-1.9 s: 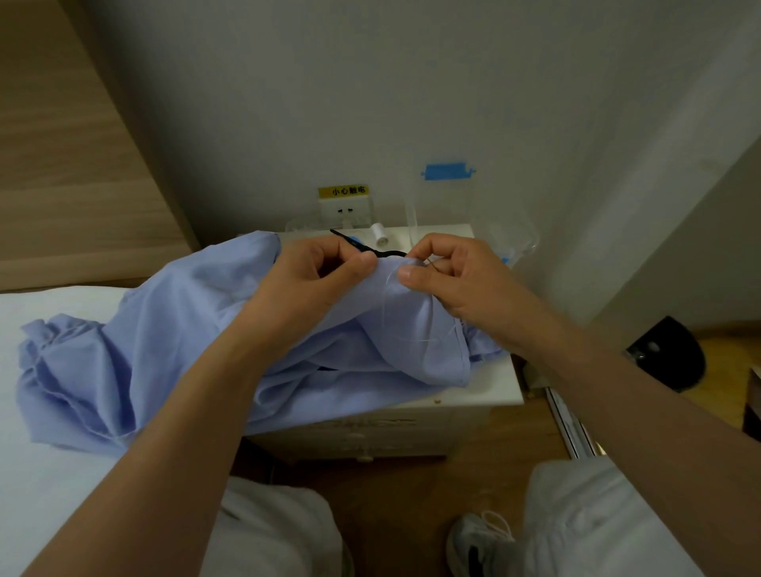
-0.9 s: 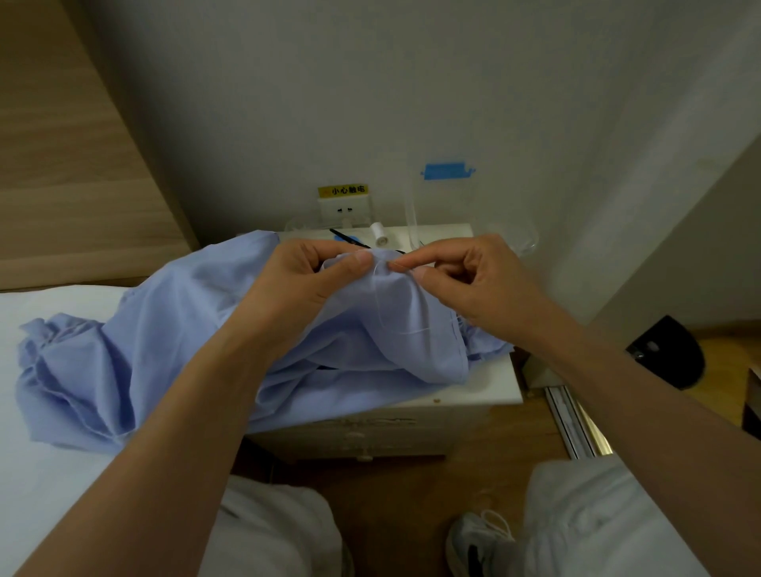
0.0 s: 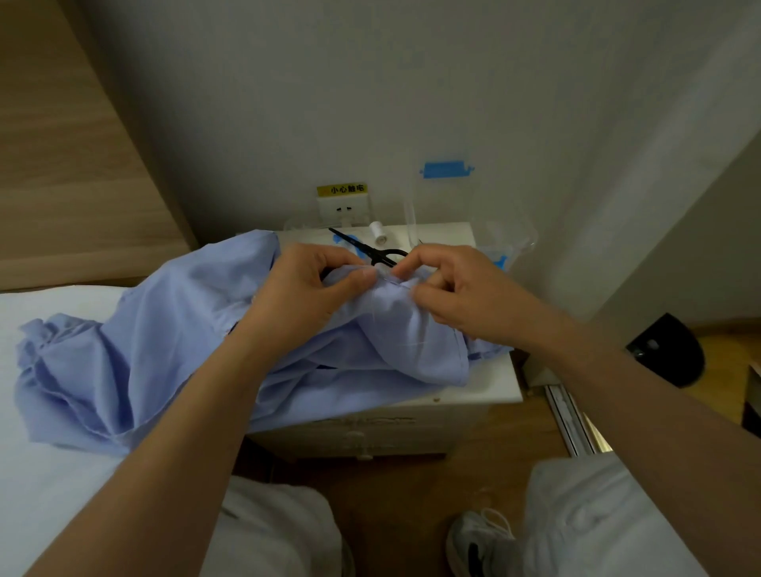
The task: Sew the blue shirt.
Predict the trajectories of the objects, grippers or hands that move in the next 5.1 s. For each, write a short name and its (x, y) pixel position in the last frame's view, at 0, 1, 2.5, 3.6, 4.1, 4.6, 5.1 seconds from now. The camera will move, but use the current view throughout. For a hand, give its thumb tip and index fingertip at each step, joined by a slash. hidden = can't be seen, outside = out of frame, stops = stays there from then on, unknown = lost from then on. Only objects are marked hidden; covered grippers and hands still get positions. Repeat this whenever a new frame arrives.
sewing needle with white thread: (403, 284) (404, 271) hidden hidden (417, 268) (416, 271) (416, 279)
left hand: (374, 266)/(380, 278) (371, 260)/(397, 273) (380, 267)/(394, 285) (357, 244)/(372, 263) (373, 253)/(386, 263) stops
right hand: (415, 285)/(392, 281) (414, 270)/(396, 272) (393, 264)/(393, 253) (377, 325)/(372, 335) (382, 265)/(395, 275) (377, 269)/(396, 269) (379, 277)/(385, 280)

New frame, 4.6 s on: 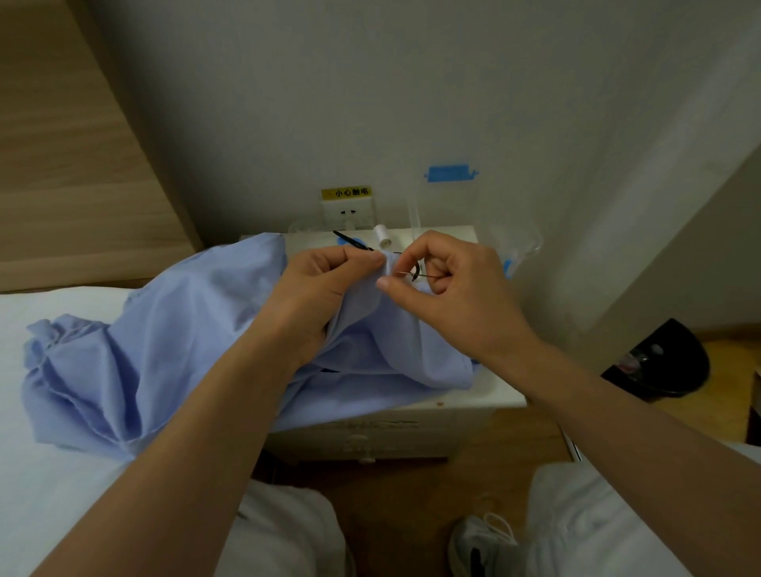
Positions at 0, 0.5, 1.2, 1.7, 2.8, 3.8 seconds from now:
left hand: (377, 257)/(392, 269) (374, 257)/(389, 271) (383, 257)/(396, 266) (383, 262)/(385, 277) (377, 258)/(394, 269) (385, 273)/(384, 282)
right hand: (382, 272)/(401, 272) (384, 280)/(390, 283) (401, 259)/(402, 245) (400, 266)/(408, 277) (421, 267)/(398, 258) (417, 288)/(411, 293)

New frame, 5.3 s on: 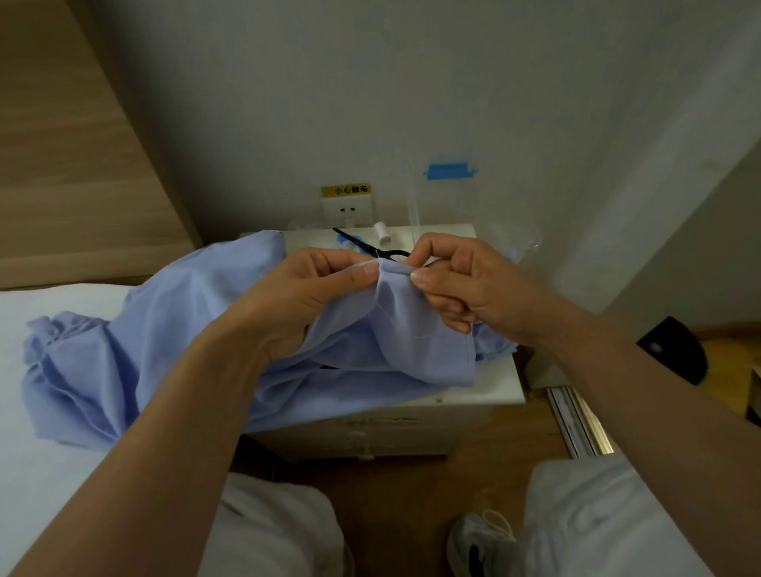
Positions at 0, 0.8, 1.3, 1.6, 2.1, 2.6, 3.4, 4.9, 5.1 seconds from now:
left hand: (378, 270)/(395, 276) (382, 272)/(401, 282) (390, 269)/(399, 281) (383, 278)/(380, 306) (364, 244)/(372, 275) (383, 259)/(399, 263) (386, 261)/(399, 270) (371, 255)/(381, 260) (369, 255)/(384, 263)
right hand: (413, 275)/(409, 283) (401, 269)/(390, 271) (391, 267)/(393, 254) (372, 283)/(374, 284) (377, 375)/(375, 386) (384, 263)/(401, 269) (397, 255)/(388, 242) (414, 264)/(399, 255) (412, 265)/(394, 254)

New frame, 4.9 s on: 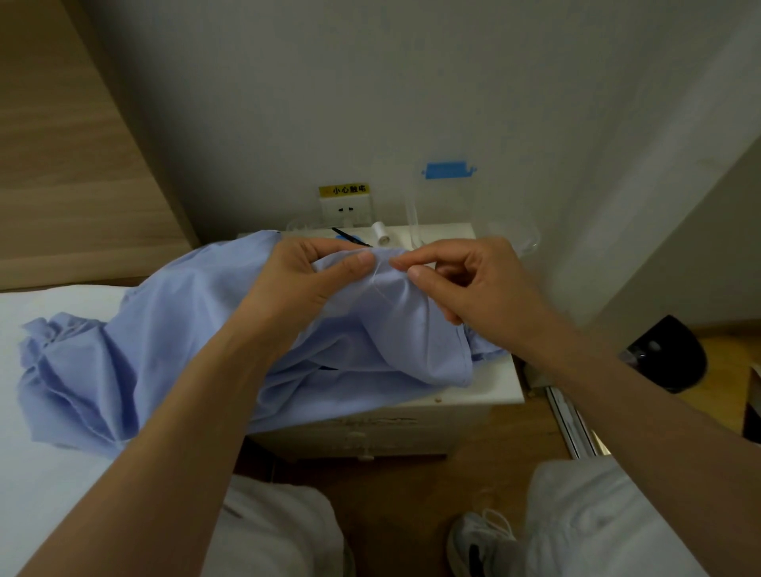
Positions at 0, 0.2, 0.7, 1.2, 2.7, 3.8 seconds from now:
left hand: (369, 255)/(379, 260) (367, 255)/(382, 263) (376, 266)/(388, 272) (373, 264)/(380, 276) (382, 261)/(398, 270) (361, 248)/(381, 256)
right hand: (413, 264)/(397, 255) (410, 265)/(392, 254) (416, 282)/(389, 245) (411, 272)/(401, 276) (387, 264)/(393, 242) (376, 269)/(388, 273)

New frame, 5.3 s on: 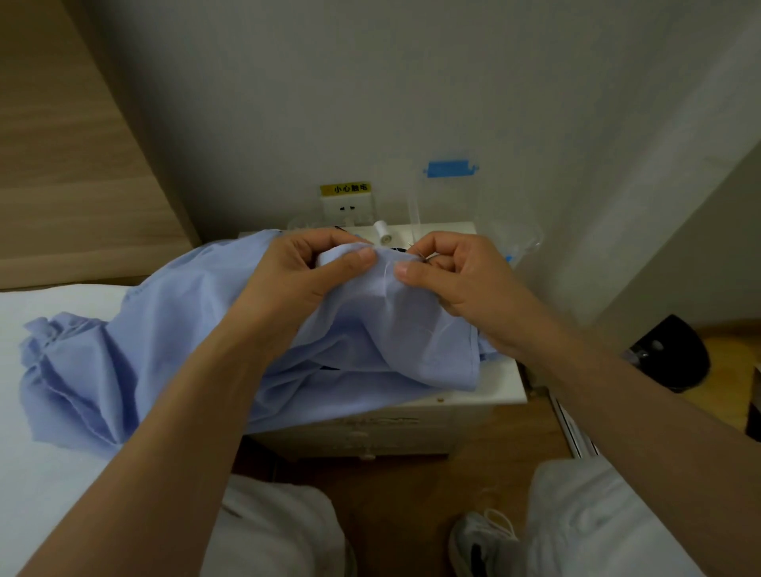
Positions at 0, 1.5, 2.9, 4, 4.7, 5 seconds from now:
sewing needle with white thread: (428, 258) (396, 273) (399, 275) (396, 270) hidden hidden
left hand: (371, 249)/(380, 252) (370, 258)/(383, 266) (372, 265)/(387, 282) (382, 270)/(396, 284) (393, 265)/(401, 275) (364, 250)/(377, 268)
right hand: (397, 263)/(406, 274) (407, 270)/(389, 257) (409, 275)/(399, 278) (405, 263)/(389, 268) (386, 268)/(389, 261) (358, 304)/(355, 304)

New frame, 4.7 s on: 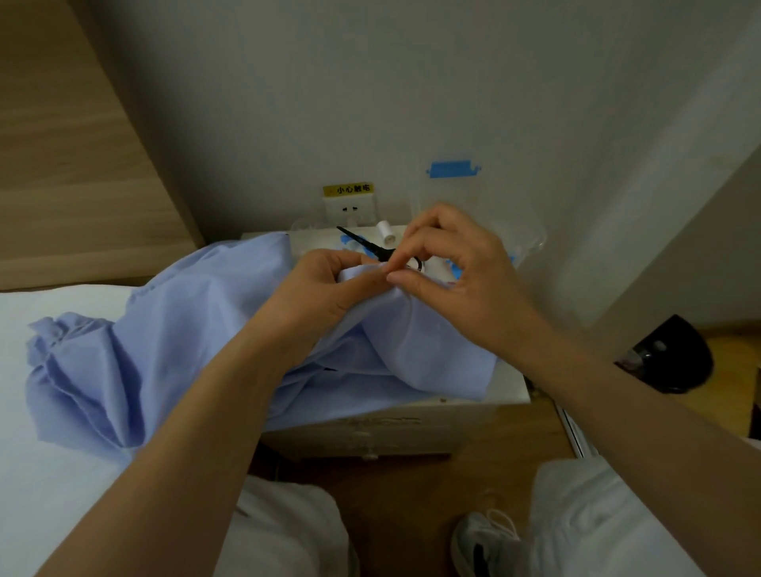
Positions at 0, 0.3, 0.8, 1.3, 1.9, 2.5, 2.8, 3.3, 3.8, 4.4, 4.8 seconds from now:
sewing needle with white thread: hidden hidden hidden (421, 260) (429, 257) (404, 272) (406, 273) (409, 281) (405, 289) (410, 284) (407, 282)
left hand: (397, 266)/(405, 276) (368, 251)/(381, 268) (364, 243)/(377, 255) (373, 250)/(387, 258) (382, 257)/(391, 268) (373, 252)/(388, 252) (372, 252)/(388, 256) (376, 260)/(388, 267) (385, 269)/(392, 271) (381, 271)/(390, 285) (377, 279)/(396, 290)
right hand: (390, 269)/(393, 262) (363, 304)/(360, 305) (384, 284)/(380, 290) (396, 255)/(402, 270) (406, 258)/(403, 266) (413, 268)/(395, 262) (418, 269)/(394, 261) (421, 274)/(392, 271) (421, 293)/(388, 270) (418, 287)/(414, 292) (418, 283)/(411, 290)

